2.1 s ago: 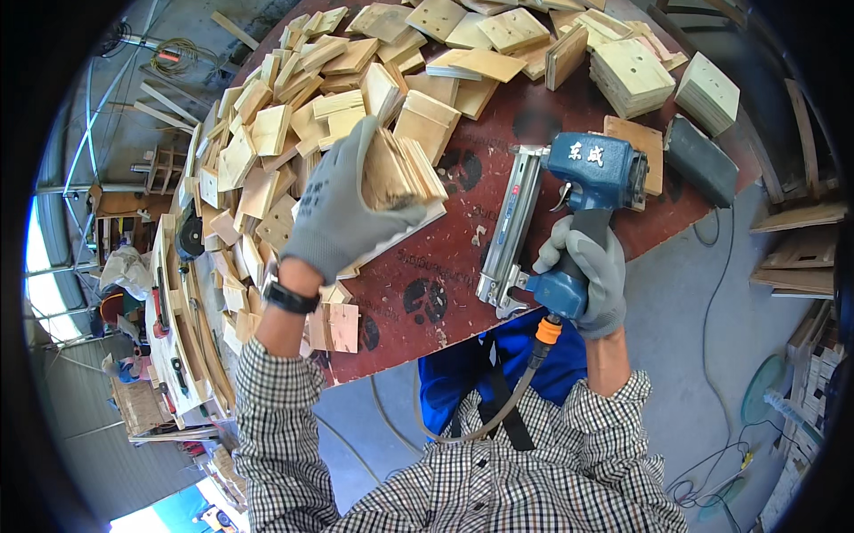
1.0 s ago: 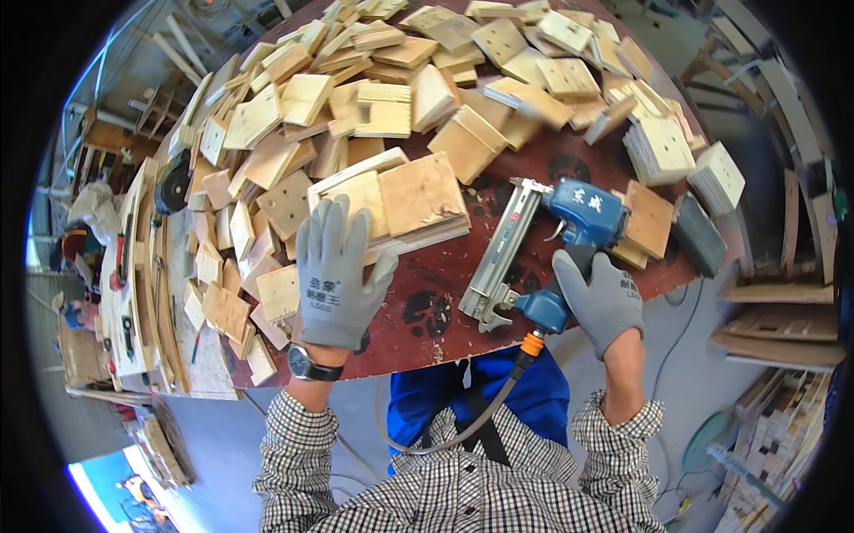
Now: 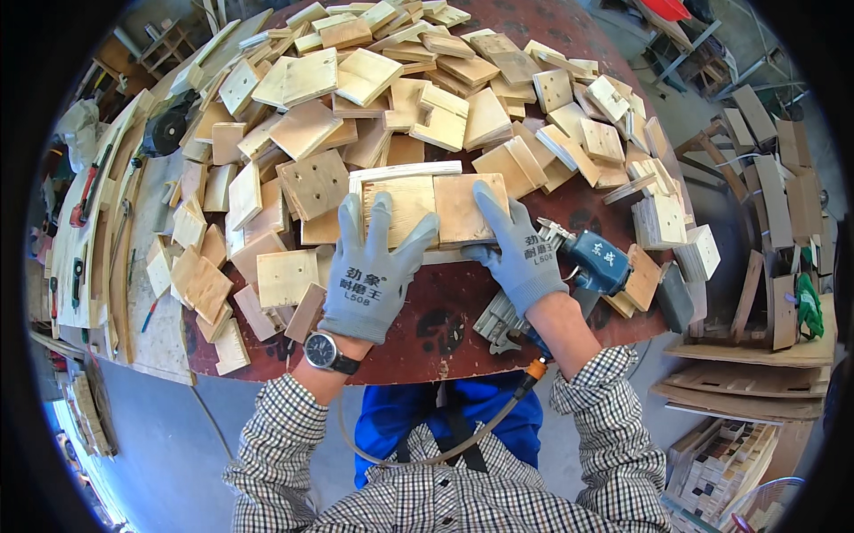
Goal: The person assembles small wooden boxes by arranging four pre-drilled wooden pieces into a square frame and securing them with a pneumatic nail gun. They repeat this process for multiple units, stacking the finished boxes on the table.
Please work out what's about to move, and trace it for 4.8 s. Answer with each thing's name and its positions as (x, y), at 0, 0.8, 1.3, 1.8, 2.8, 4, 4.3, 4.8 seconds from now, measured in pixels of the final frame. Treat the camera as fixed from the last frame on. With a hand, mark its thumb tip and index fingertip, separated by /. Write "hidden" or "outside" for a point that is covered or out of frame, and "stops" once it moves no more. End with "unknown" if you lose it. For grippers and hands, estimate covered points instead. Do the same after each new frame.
blue pneumatic nail gun: (576, 273) (576, 273) (576, 273) (576, 273) (576, 273) (564, 285) (565, 279) (616, 184)
orange-brown stack of plywood squares: (470, 208) (467, 206) (464, 203) (463, 204) (468, 210) (408, 357) stops
left hand: (401, 255)/(430, 219) (387, 254)/(439, 218) (379, 248)/(429, 213) (389, 245)/(417, 209) (389, 245)/(404, 204) (401, 254)/(403, 210) (408, 249)/(404, 211) (405, 245)/(409, 212)
right hand: (471, 250)/(480, 191) (475, 252)/(478, 191) (479, 250)/(478, 184) (535, 173)/(528, 147) (479, 254)/(486, 169) (581, 289)/(578, 294) (581, 276)/(571, 273) (637, 160)/(619, 175)

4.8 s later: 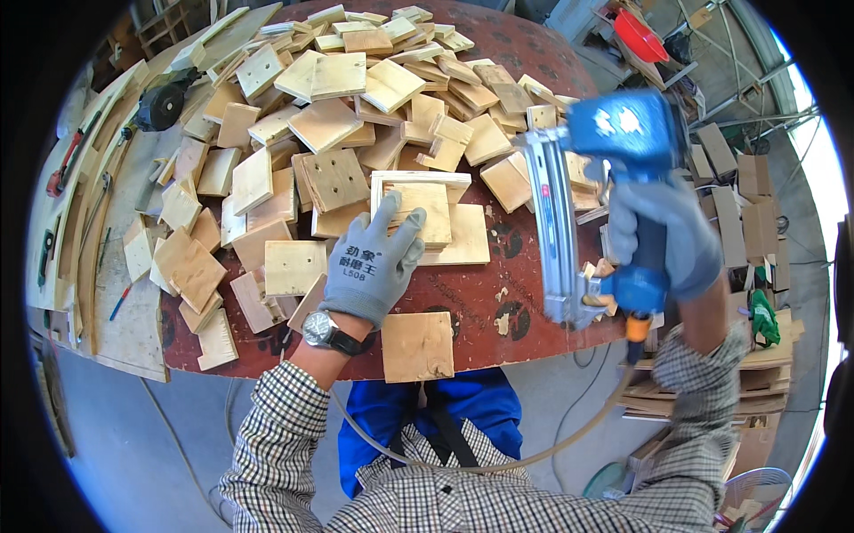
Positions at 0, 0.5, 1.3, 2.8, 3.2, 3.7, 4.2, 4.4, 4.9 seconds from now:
blue pneumatic nail gun: (611, 200) (505, 183) (502, 184) (501, 188) (473, 209) (466, 207) (466, 203) (514, 213) (534, 279)
pale stack of plywood squares with a rough edge: (416, 215) (419, 217) (420, 215) (421, 217) (405, 227) (400, 231) (403, 230) (418, 216) (417, 209)
left hand: (412, 244)/(419, 214) (414, 246)/(419, 220) (416, 244)/(406, 225) (415, 246)/(391, 173) (420, 242)/(397, 187) (425, 243)/(400, 202) (424, 249)/(395, 180) (419, 242)/(394, 179) (426, 257)/(442, 191)
right hand: (630, 184)/(614, 194) (495, 192)/(502, 198) (481, 199)/(489, 202) (480, 196)/(491, 195) (462, 234)/(467, 222) (456, 233)/(462, 216) (451, 229)/(456, 217) (498, 240)/(496, 226) (514, 299)/(545, 270)

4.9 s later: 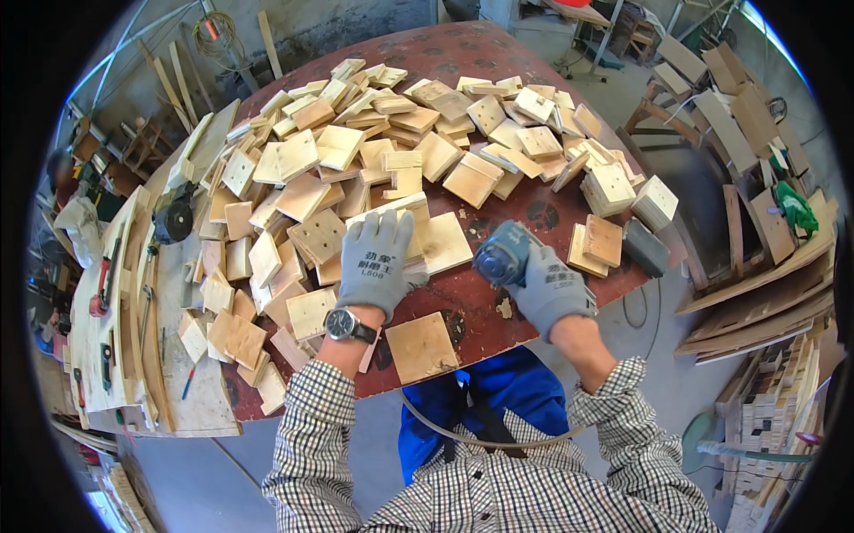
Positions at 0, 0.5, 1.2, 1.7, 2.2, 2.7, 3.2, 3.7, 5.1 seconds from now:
pale stack of plywood squares with a rough edge: (396, 237) (400, 241) (334, 235) (348, 253) (370, 289) (411, 272) (417, 291) (365, 327) (354, 301)
left hand: (419, 274)/(409, 216) (414, 260)/(408, 215) (314, 234)/(292, 204) (310, 263)/(303, 243) (320, 284)/(337, 265) (414, 298)/(374, 249) (437, 333)/(385, 254) (385, 366)/(336, 308) (379, 325)/(322, 276)
right hand: (509, 284)/(530, 248) (490, 306)/(525, 259) (455, 256)/(459, 233) (495, 247)/(492, 228) (433, 291)/(433, 264) (401, 348)/(443, 257) (417, 363)/(429, 272) (415, 340)/(411, 281) (418, 270)/(429, 238)

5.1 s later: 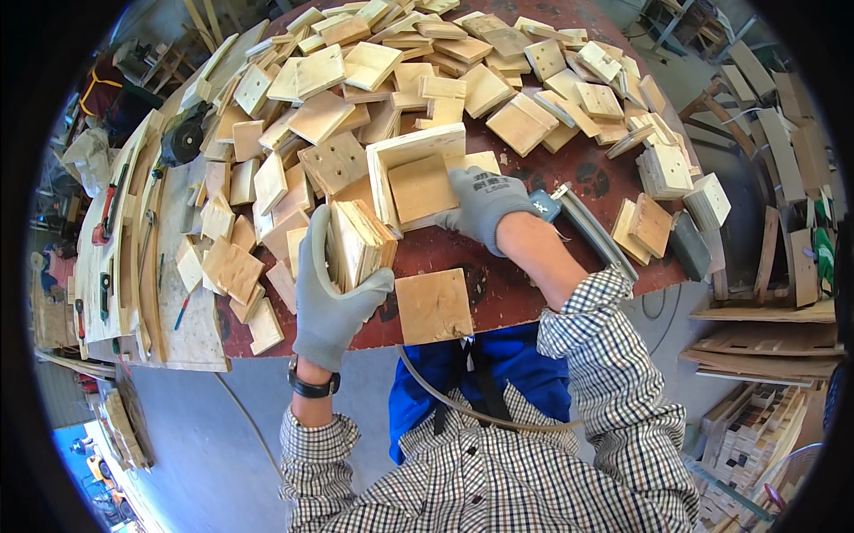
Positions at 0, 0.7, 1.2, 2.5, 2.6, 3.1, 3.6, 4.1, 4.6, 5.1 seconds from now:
pale stack of plywood squares with a rough edge: (360, 244) (579, 167) (601, 176) (575, 189) stops
plywood square with a raised strip: (522, 124) (522, 124) (522, 124) (519, 125) (515, 124) (481, 143) (413, 185) (418, 180) stops
left hand: (386, 275)/(326, 209) (503, 270)/(475, 180) (461, 305)/(443, 256) (414, 225)/(414, 185) (413, 223)/(414, 183) (411, 224)/(378, 163) (418, 227)/(395, 175) (412, 222)/(396, 179) (402, 215)/(385, 163) (404, 214)/(384, 162)
right hand: (440, 214)/(459, 180) (596, 177)/(606, 156) (603, 174)/(616, 175) (553, 139)/(523, 103) (550, 136)/(523, 105) (526, 174)/(523, 141) (453, 212)/(440, 185) (443, 210)/(445, 171) (437, 191)/(439, 169) (438, 192)/(444, 169)

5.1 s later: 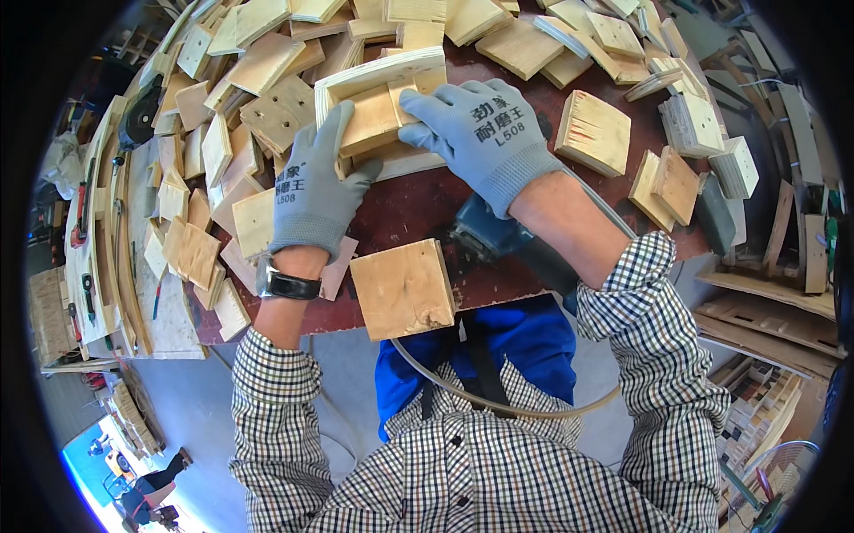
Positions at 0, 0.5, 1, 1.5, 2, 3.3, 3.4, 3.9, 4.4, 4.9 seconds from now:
plywood square with a raised strip: (378, 117) (491, 18) (527, 60) (522, 47) (493, 53) (442, 93) (490, 53) (592, 21) (428, 103) (394, 126)
left hand: (372, 164)/(343, 104) (373, 163)/(342, 105) (340, 159)/(329, 127) (334, 147)/(323, 117) (320, 154)/(308, 125) (380, 168)/(344, 107) (378, 170)/(343, 108) (379, 178)/(341, 117) (379, 175)/(331, 114) (383, 179)/(331, 113)
right hand: (412, 134)/(419, 105) (549, 62)/(542, 42) (578, 165)/(577, 132) (548, 244)/(549, 214) (506, 278)/(511, 252) (497, 74)/(484, 109) (545, 44)/(529, 75) (605, 34)/(617, 38) (475, 122)/(478, 88) (428, 158)/(424, 121)

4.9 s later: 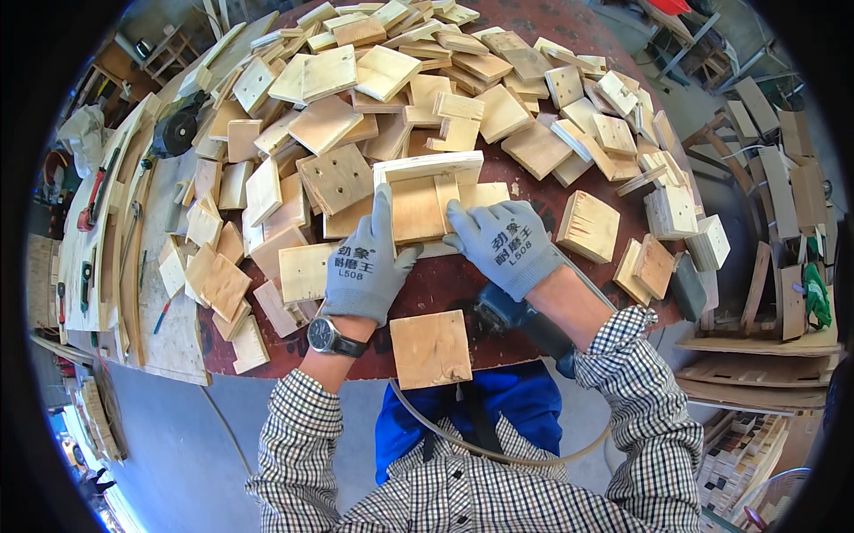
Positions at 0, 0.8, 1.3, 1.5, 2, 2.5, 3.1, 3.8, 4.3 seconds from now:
left hand: (413, 253)/(378, 187) (416, 253)/(378, 185) (411, 250)/(378, 185) (409, 250)/(376, 184) (411, 250)/(378, 182) (408, 252)/(375, 183) (419, 247)/(376, 187) (419, 243)/(418, 204) (426, 241)/(415, 204)
right hand: (454, 240)/(454, 208) (455, 239)/(458, 213) (451, 243)/(458, 186) (453, 241)/(457, 199) (436, 266)/(452, 248) (448, 253)/(457, 219) (433, 243)/(450, 214) (533, 344)/(556, 299) (507, 343)/(536, 286)

